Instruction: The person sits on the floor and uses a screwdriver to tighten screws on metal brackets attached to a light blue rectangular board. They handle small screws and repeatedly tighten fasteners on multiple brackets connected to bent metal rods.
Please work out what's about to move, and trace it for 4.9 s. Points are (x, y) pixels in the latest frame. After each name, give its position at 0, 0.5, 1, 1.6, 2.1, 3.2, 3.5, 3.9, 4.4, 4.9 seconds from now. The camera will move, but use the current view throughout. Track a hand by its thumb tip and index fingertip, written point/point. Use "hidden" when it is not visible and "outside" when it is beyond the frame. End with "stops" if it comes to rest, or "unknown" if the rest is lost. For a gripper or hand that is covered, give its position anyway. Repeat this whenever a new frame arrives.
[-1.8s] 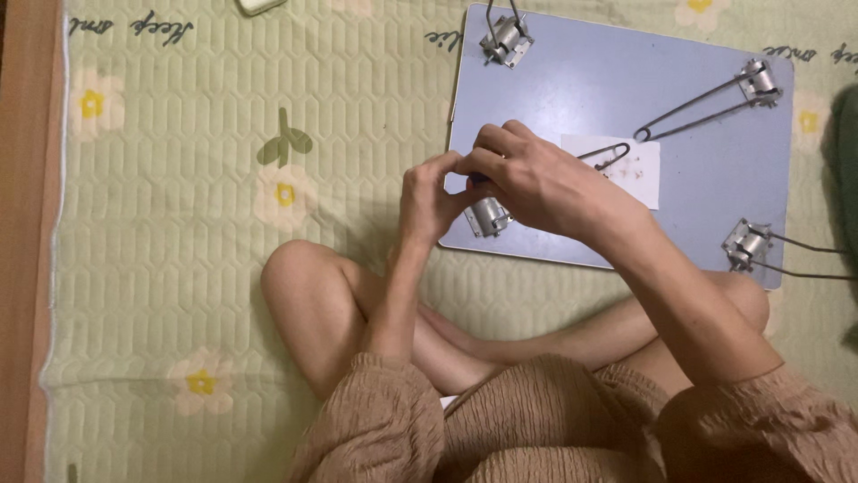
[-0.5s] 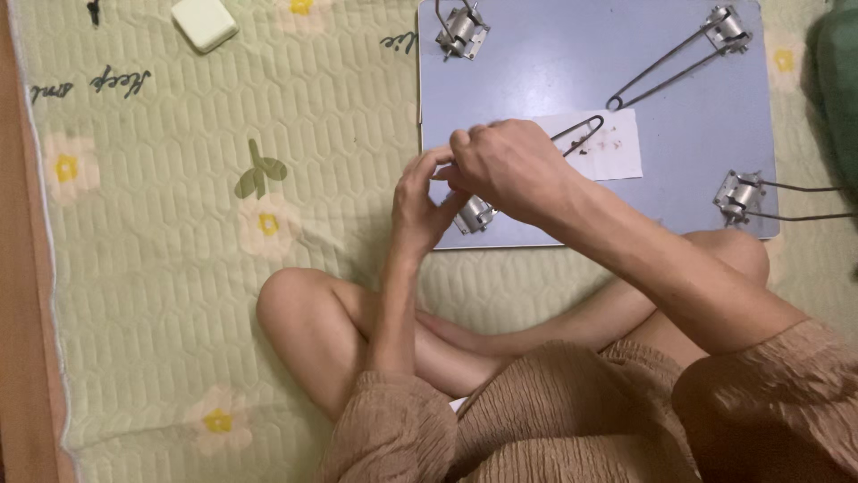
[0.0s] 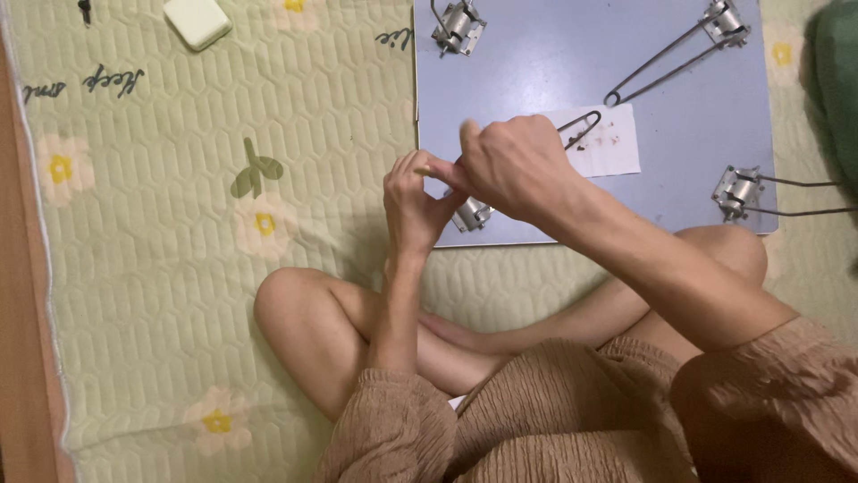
orange and blue screwdriver: hidden (453, 170) (455, 168) (469, 164) (481, 157) (717, 112) (723, 136) (600, 147) (477, 198) (466, 202)
left hand: (466, 180)/(447, 173) (460, 184)/(447, 168) (459, 186)/(446, 166) (463, 185)/(452, 164) (442, 211)/(430, 180) (553, 148)/(551, 139) (564, 147)/(561, 131) (476, 154)/(473, 138) (468, 220)/(464, 201) (461, 220)/(455, 202)
right hand: (439, 180)/(487, 160) (440, 187)/(468, 157) (441, 186)/(461, 148) (446, 176)/(466, 138) (476, 150)/(498, 138) (771, 95)/(787, 96) (775, 122)/(786, 123) (630, 131)/(644, 122) (473, 189)/(498, 181) (459, 196)/(481, 185)

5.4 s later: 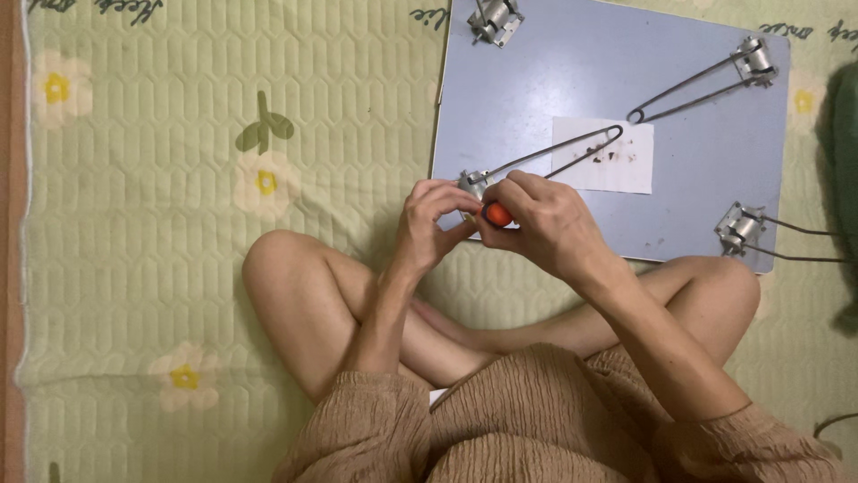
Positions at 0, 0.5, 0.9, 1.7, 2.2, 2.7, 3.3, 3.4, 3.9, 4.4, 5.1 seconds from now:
orange and blue screwdriver: (495, 215) (483, 215) (494, 191) (496, 198) (508, 208) (493, 200) (492, 197) (496, 199) (516, 193) (514, 196) (521, 194)
left hand: (475, 223)/(477, 206) (463, 228)/(467, 207) (482, 218)/(480, 187) (503, 216)/(504, 183) (503, 218)/(500, 194) (504, 205)/(492, 191) (508, 206)/(475, 201) (512, 199)/(479, 196) (501, 216)/(506, 184) (512, 224)/(513, 181) (506, 213)/(511, 172)
right hand: (484, 219)/(497, 204) (469, 222)/(489, 205) (480, 205)/(507, 187) (491, 204)/(510, 193) (479, 230)/(516, 192) (493, 204)/(513, 197) (480, 211)/(537, 201) (475, 212)/(534, 204) (534, 205)/(517, 187) (503, 209)/(525, 189) (506, 207)/(531, 184)

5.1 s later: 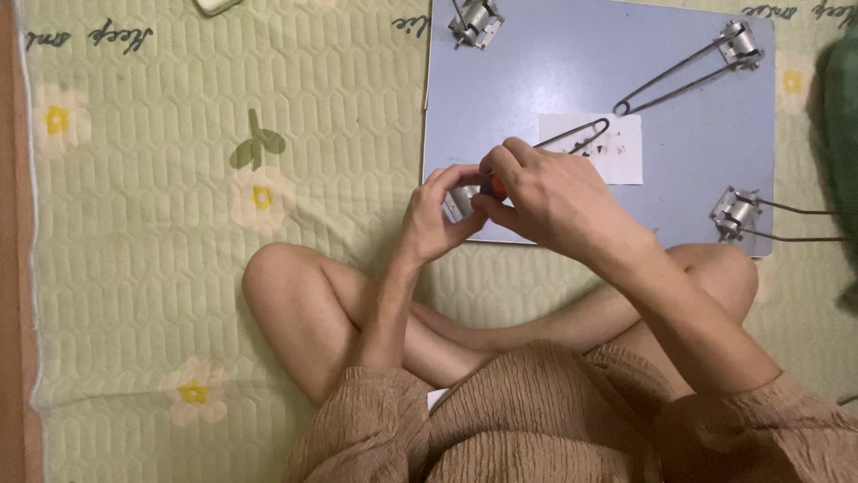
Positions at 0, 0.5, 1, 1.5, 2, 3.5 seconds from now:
orange and blue screwdriver: (492, 188) (492, 180) (546, 164) (617, 151) (707, 169) (757, 158)
left hand: (484, 210)/(483, 169) (488, 213)/(475, 173) (474, 207)/(464, 183) (503, 174)/(505, 169) (564, 146)/(561, 137) (358, 20)/outside
right hand: (478, 202)/(501, 178) (471, 191)/(501, 177) (561, 138)/(574, 136) (658, 131)/(667, 129) (764, 161)/(769, 169) (761, 176)/(720, 179)

